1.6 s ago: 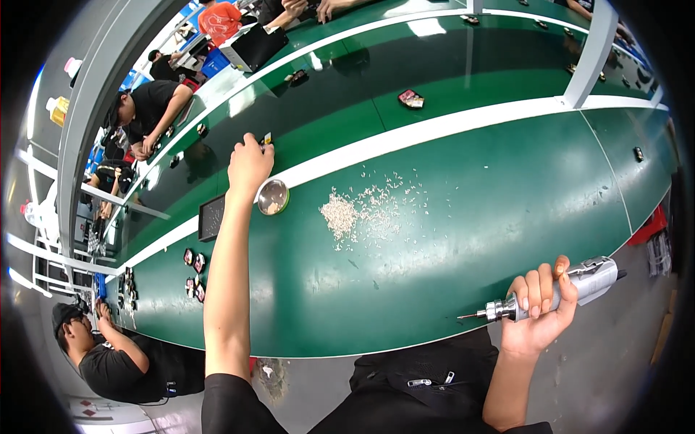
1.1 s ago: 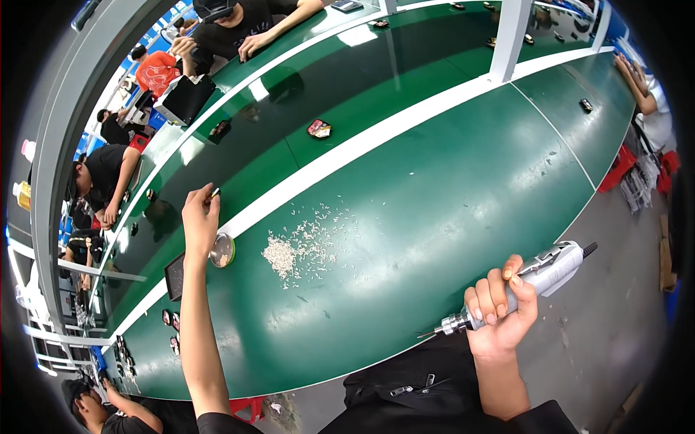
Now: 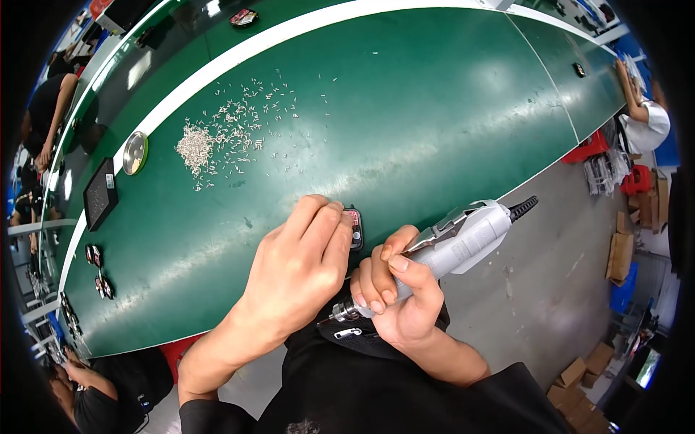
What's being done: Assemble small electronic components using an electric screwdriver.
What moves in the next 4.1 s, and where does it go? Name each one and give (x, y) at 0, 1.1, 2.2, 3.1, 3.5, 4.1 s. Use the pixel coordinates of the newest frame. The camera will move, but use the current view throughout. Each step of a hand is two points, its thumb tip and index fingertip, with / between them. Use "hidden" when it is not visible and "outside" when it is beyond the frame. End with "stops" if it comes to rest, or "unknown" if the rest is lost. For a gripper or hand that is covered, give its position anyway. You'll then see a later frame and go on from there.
silver electric screwdriver: (434, 258) (453, 189) (454, 186) (476, 188) (480, 193) (505, 247)
small black electronic module: (352, 228) (362, 250) (359, 245) hidden hidden hidden
left hand: (335, 240)/(344, 218) (337, 279)/(343, 246) (335, 279)/(343, 239) (192, 197)/(188, 186) (190, 197)/(186, 195) (315, 287)/(329, 292)
right hand: (399, 257)/(394, 253) (474, 161)/(446, 150) (354, 224)/(374, 212) (453, 191)/(446, 190) (468, 194)/(460, 196) (549, 228)/(536, 220)

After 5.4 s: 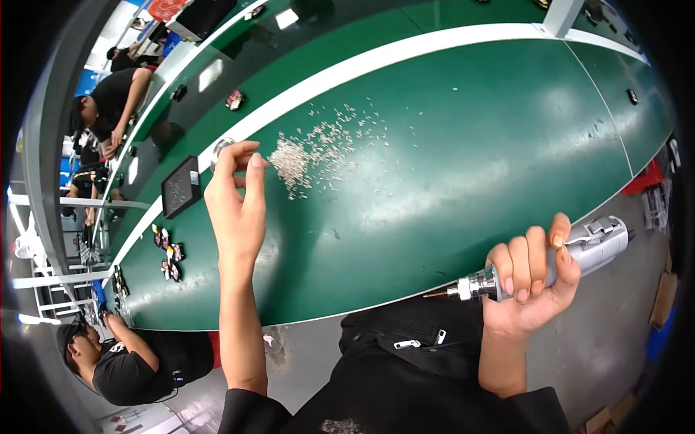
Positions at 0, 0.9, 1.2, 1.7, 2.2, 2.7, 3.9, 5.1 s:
silver electric screwdriver: (548, 263) (547, 265) (541, 278) (501, 291) (567, 262) (526, 234) (550, 265) (546, 221)
small black electronic module: (233, 100) (441, 261) (469, 267) (446, 272) (440, 271) (434, 270) (406, 296) hidden
tiny silver screw: (426, 296) (428, 312) (431, 330) hidden hidden hidden hidden hidden
left hand: (254, 158)/(254, 148) (390, 280)/(416, 243) (421, 287)/(441, 255) (418, 282)/(431, 263) (407, 302)/(424, 266) (413, 297)/(428, 269) (393, 293)/(406, 265) (274, 192)/(278, 185)
right hand: (566, 246)/(559, 241) (541, 258)/(533, 255) (531, 274)/(526, 271) (481, 289)/(474, 284) (587, 251)/(569, 250) (530, 221)/(512, 222) (524, 330)/(517, 312) (549, 207)/(543, 208)

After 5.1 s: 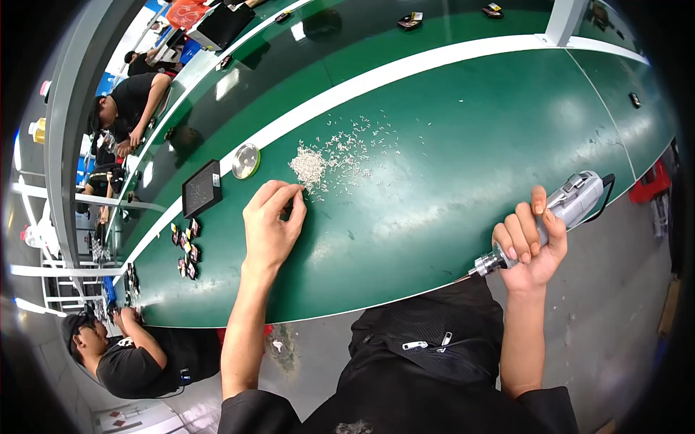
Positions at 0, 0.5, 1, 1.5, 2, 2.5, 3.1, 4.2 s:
silver electric screwdriver: (545, 222) (544, 226) (537, 270) (534, 268) (539, 276) (535, 248) (539, 223) (537, 264)
small black electronic module: (409, 21) (409, 21) (409, 21) (409, 21) (409, 21) (409, 21) (409, 21) (496, 207)
tiny silver screw: hidden (365, 256) (420, 309) (424, 307) (436, 305) (435, 282) (441, 275) (446, 320)
left hand: (296, 193)/(300, 187) (356, 256)/(357, 254) (410, 300)/(420, 302) (415, 303)/(429, 308) (430, 302)/(432, 307) (423, 288)/(423, 261) (347, 65)/(335, 57) (428, 264)/(452, 233)
right hand: (548, 209)/(542, 210) (548, 208)/(543, 210) (577, 249)/(566, 244) (575, 243)/(563, 240) (575, 258)/(563, 252) (564, 226)/(555, 221) (529, 218)/(522, 218) (532, 264)/(526, 265)

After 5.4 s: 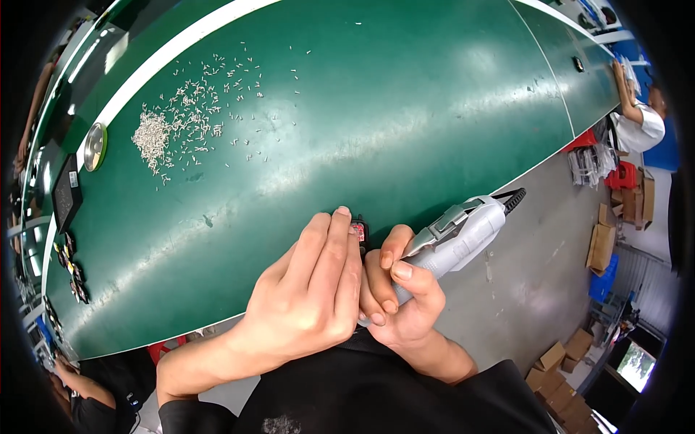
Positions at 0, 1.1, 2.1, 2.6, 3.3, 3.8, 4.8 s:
silver electric screwdriver: (429, 258) (504, 182) (531, 197) (476, 185) (481, 188) (477, 223) (485, 273)
small black electronic module: (358, 234) (363, 243) (159, 255) hidden hidden hidden hidden
tiny silver screw: hidden hidden hidden hidden hidden (291, 281) (318, 304)
left hand: (332, 269)/(342, 232) (329, 279)/(343, 240) (177, 277)/(149, 253) (130, 151)/(125, 134) (131, 183)/(128, 186) (277, 283)/(281, 271) (313, 302)/(326, 302)
right hand: (403, 262)/(391, 261) (505, 160)/(478, 158) (521, 241)/(511, 229) (473, 166)/(465, 168) (480, 172)/(472, 174) (504, 189)/(491, 184) (543, 248)/(530, 237)

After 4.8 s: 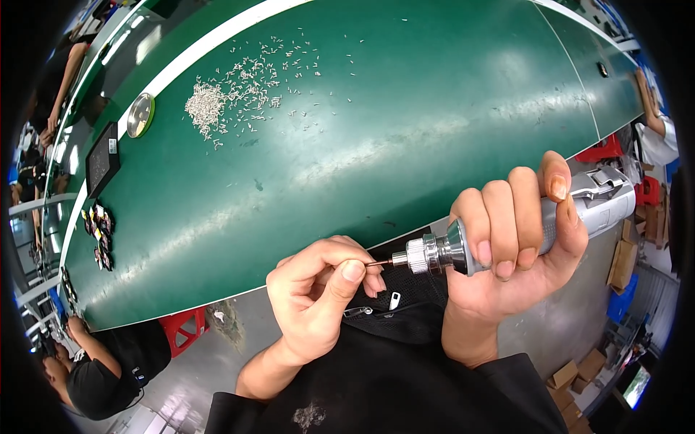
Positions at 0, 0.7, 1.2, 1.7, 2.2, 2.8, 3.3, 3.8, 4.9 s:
silver electric screwdriver: (527, 226) (516, 175) (511, 161) (513, 167) (500, 219) (450, 246) (450, 235) (516, 175) (513, 182)
small black electronic module: outside outside outside (282, 13) (355, 212) (377, 214) (384, 217) (383, 226) (369, 233)
tiny silver screw: (366, 265) (374, 226) (381, 221) (391, 231) (379, 300) (338, 331) hidden hidden hidden
left hand: (361, 262)/(373, 264) (223, 207)/(238, 142) (227, 3)/outside (263, 66)/(310, 23) (332, 234)/(351, 205) (341, 233)/(365, 200) (354, 245)/(370, 212) (347, 257)/(365, 219) (347, 259)/(366, 226)
right hand: (574, 204)/(563, 191) (533, 147)/(526, 141) (506, 154)/(497, 153) (507, 160)/(498, 158) (507, 203)/(503, 201) (427, 247)/(422, 246) (426, 244)/(417, 242) (554, 158)/(519, 142) (510, 258)/(508, 227)

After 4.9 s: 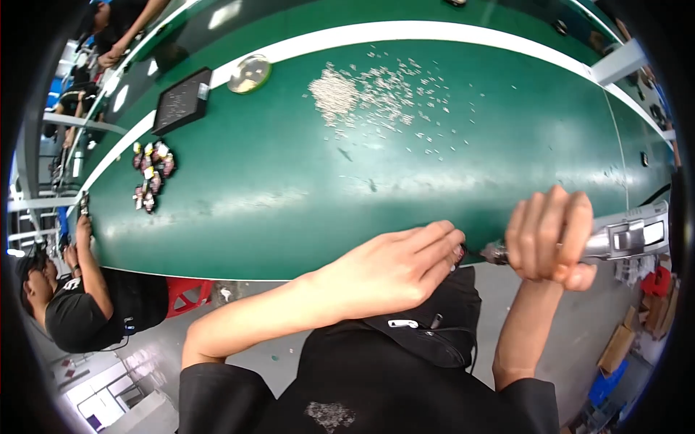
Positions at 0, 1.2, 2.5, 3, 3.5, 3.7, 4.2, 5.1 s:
silver electric screwdriver: (581, 239) (559, 230) (571, 263) (564, 248) (566, 227) (564, 227) (567, 220) (550, 259)
small black electronic module: (458, 255) (157, 230) stops
small black electronic module: (534, 9) (534, 9) (534, 9) (534, 9) (534, 9) (534, 9) outside (439, 223)
tiny silver screw: hidden hidden (440, 284) (462, 275) (472, 246) (472, 255) (476, 248) (459, 304)
left hand: (426, 273)/(452, 248) (279, 105)/(280, 103) (442, 275)/(439, 287) (459, 269)/(454, 271) (386, 100)/(390, 95) (369, 9)/(368, 11) (363, 4)/outside (421, 238)/(454, 211)
right hand: (571, 285)/(571, 267) (552, 233)/(546, 234) (596, 252)/(590, 246) (587, 238)/(584, 230) (568, 214)/(564, 212) (566, 216)/(561, 214) (562, 213)/(556, 212) (549, 257)/(543, 254)

